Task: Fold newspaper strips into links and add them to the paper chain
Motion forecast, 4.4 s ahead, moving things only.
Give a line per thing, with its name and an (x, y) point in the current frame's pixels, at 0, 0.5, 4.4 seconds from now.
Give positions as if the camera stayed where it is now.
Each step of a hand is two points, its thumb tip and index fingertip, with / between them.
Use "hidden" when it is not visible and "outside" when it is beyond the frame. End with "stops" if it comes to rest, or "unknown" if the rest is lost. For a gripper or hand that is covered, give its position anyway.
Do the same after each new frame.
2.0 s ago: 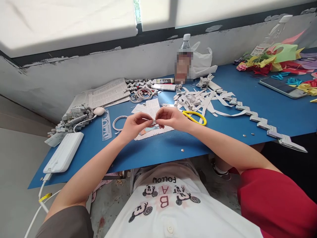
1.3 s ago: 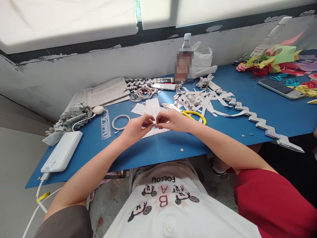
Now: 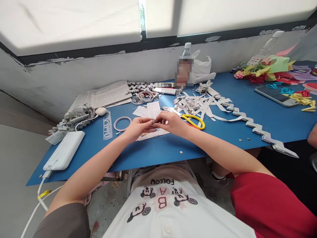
left hand: (156, 122)/(157, 122) (155, 123)/(157, 121) (119, 113)/(120, 111)

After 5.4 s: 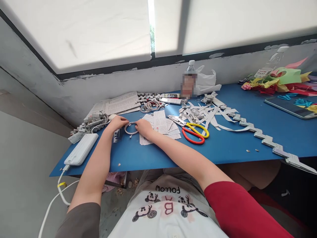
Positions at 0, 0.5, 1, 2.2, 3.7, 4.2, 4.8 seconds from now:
newspaper strip: (160, 122) (160, 122) (160, 122) (157, 135) (159, 133) (157, 135) (156, 135)
left hand: (130, 124)/(130, 124) (131, 124)/(130, 122) (130, 122)/(131, 121) (145, 135)/(150, 136) (153, 133)/(154, 135) (145, 133)/(148, 136) (147, 139)/(142, 139)
right hand: (137, 126)/(137, 128) (137, 119)/(138, 116) (159, 123)/(163, 122) (167, 132)/(165, 135) (168, 133)/(167, 132) (171, 135)/(169, 137) (169, 135)/(169, 136)

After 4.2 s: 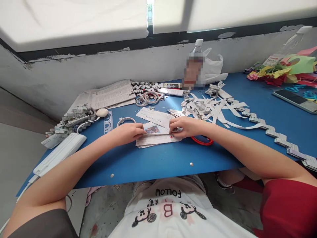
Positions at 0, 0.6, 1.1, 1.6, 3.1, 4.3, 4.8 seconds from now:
left hand: (142, 134)/(146, 136) (144, 141)/(138, 140) (149, 135)/(150, 135) (138, 140)/(139, 143) (143, 136)/(146, 137) (144, 140)/(151, 139) (142, 144)/(152, 141)
right hand: (173, 135)/(171, 137) (172, 136)/(172, 136) (164, 135)/(165, 136) (177, 134)/(168, 134) (169, 134)/(169, 132) (169, 137)/(171, 134) (177, 135)/(177, 138)

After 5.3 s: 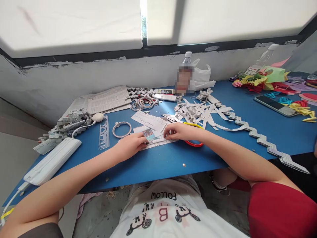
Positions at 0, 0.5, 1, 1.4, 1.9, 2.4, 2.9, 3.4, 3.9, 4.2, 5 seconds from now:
newspaper strip: (157, 141) (154, 142) (157, 141) (156, 143) (158, 142) (156, 148) (151, 150) (153, 151) (123, 168) (141, 150) (155, 130)
left hand: (147, 144)/(147, 145) (142, 146)/(147, 144) (164, 172)/(161, 146) (163, 177)/(152, 147) (155, 153)/(147, 147) (162, 149)/(156, 157) (162, 149)/(159, 156) (164, 150)/(157, 159) (160, 171)/(151, 176) (156, 134)/(160, 141) (149, 128)/(149, 124)
right hand: (167, 139)/(165, 139) (164, 146)/(165, 146) (168, 151)/(166, 149) (179, 147)/(176, 149) (170, 140)/(171, 140) (158, 144)/(158, 146) (159, 150)/(161, 149) (159, 150)/(160, 151) (167, 170)/(169, 170) (174, 114)/(171, 113) (162, 132)/(164, 135)

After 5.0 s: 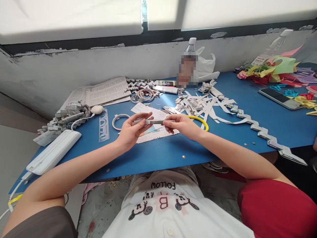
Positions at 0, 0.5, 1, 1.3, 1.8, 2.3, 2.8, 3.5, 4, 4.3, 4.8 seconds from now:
newspaper strip: (155, 122) (154, 138) (150, 140) (149, 141) (147, 142) (150, 140) (160, 145) (157, 147) (158, 135) (150, 141) (159, 146)
left hand: (149, 120)/(149, 116) (162, 142)/(161, 144) (164, 137)/(157, 145) (164, 150)/(152, 156) (160, 138)/(159, 142) (164, 137)/(161, 142) (164, 146)/(159, 154) (163, 145)/(158, 153) (160, 137)/(160, 141) (159, 136)/(161, 141) (162, 148)/(159, 154)
right hand: (162, 124)/(164, 127) (159, 138)/(159, 141) (157, 138)/(159, 140) (163, 142)/(167, 145) (175, 109)/(172, 109) (162, 134)/(163, 135) (165, 146)/(163, 148) (161, 149)/(162, 149) (162, 137)/(161, 133) (165, 137)/(163, 139) (165, 148)/(163, 148)

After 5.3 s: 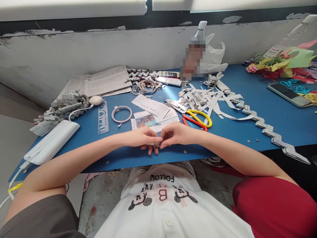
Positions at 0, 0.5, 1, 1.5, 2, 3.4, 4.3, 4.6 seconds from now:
newspaper strip: (158, 144) (154, 121) (155, 117) (167, 130) (165, 136) (163, 138) (161, 129) (160, 129)
left hand: (166, 142)/(159, 151) (152, 114)/(158, 126) (161, 125)/(162, 127) (163, 140)/(156, 145) (161, 141)/(153, 148) (164, 138)/(158, 145) (159, 137)/(162, 131) (156, 132)/(158, 132)
right hand: (161, 149)/(162, 145) (162, 132)/(169, 132) (160, 135)/(166, 133) (169, 135)/(163, 136) (170, 141)/(170, 137) (163, 143)/(163, 142) (163, 131)/(164, 132) (162, 131)/(166, 132)

